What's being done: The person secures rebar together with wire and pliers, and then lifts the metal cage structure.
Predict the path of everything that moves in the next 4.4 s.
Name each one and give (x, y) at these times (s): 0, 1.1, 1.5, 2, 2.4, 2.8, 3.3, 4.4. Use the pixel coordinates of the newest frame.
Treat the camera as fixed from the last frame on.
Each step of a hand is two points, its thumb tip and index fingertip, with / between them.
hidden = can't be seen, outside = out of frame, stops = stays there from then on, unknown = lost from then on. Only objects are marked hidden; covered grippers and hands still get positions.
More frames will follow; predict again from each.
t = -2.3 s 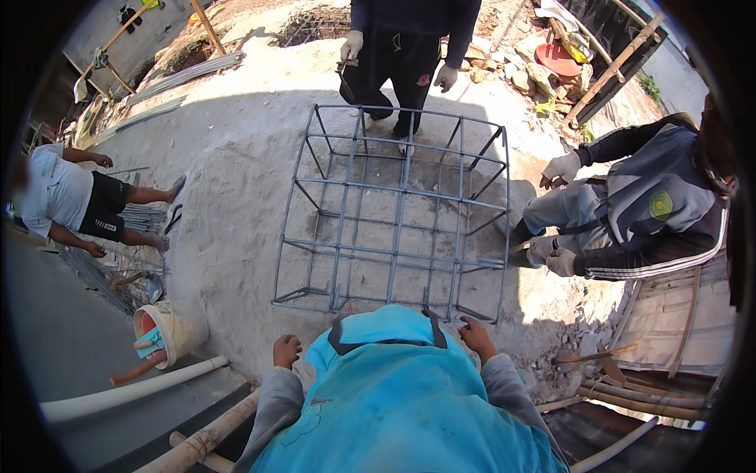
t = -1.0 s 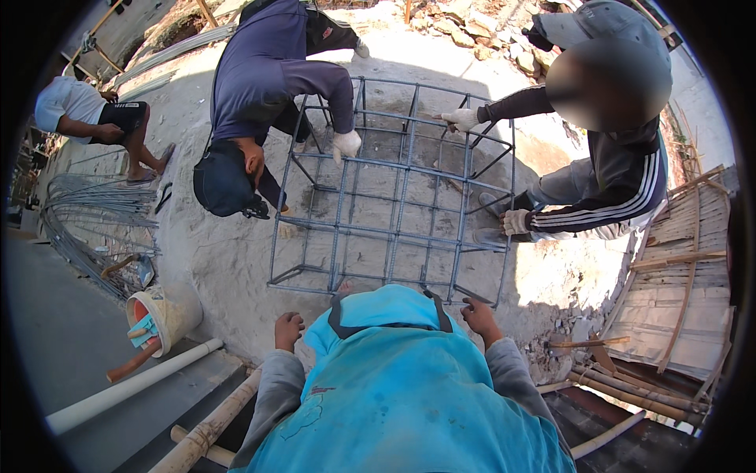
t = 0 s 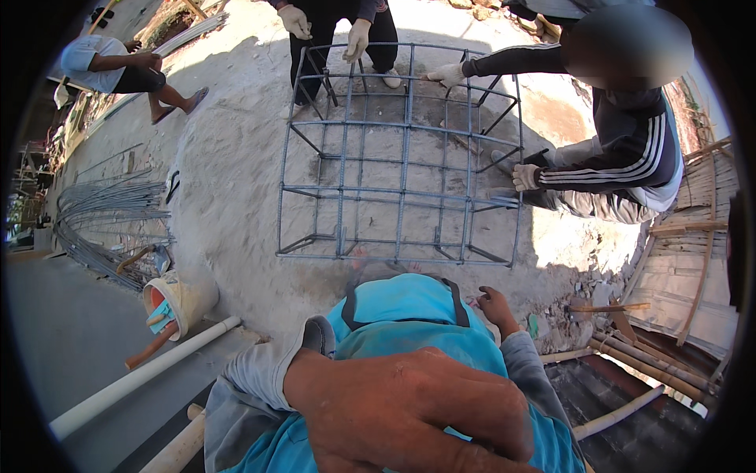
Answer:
left hand: outside (306, 306)/(310, 305) (299, 312)/(303, 310) (303, 300)/(306, 298) (305, 303)/(307, 301) (308, 306)/(310, 304) (307, 304)/(310, 302) (312, 306)/(315, 305)

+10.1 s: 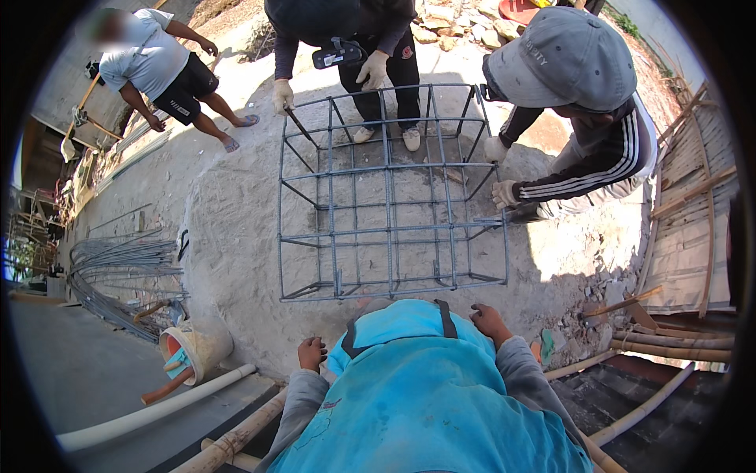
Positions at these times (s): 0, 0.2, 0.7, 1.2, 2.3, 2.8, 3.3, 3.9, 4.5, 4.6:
right hand: (471, 316)/(473, 306) (471, 316)/(472, 308) (473, 314)/(474, 304) (474, 314)/(475, 304) (472, 318)/(473, 309) (471, 317)/(472, 308) (471, 320)/(473, 310) (465, 325)/(467, 316) (453, 322)/(455, 313) (451, 323)/(453, 314)

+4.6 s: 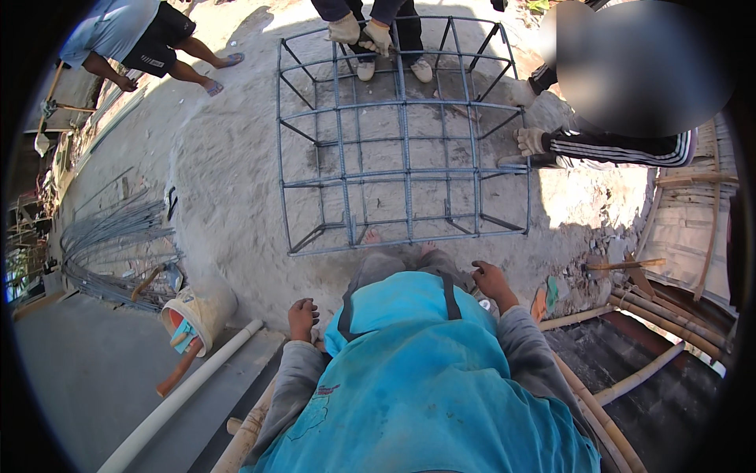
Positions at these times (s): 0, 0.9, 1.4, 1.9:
left hand: (309, 301)/(312, 299) (295, 287)/(300, 286) (282, 296)/(284, 297) (274, 262)/(283, 266)
right hand: (474, 273)/(475, 263) (454, 276)/(456, 269) (461, 259)/(457, 264) (489, 251)/(485, 253)

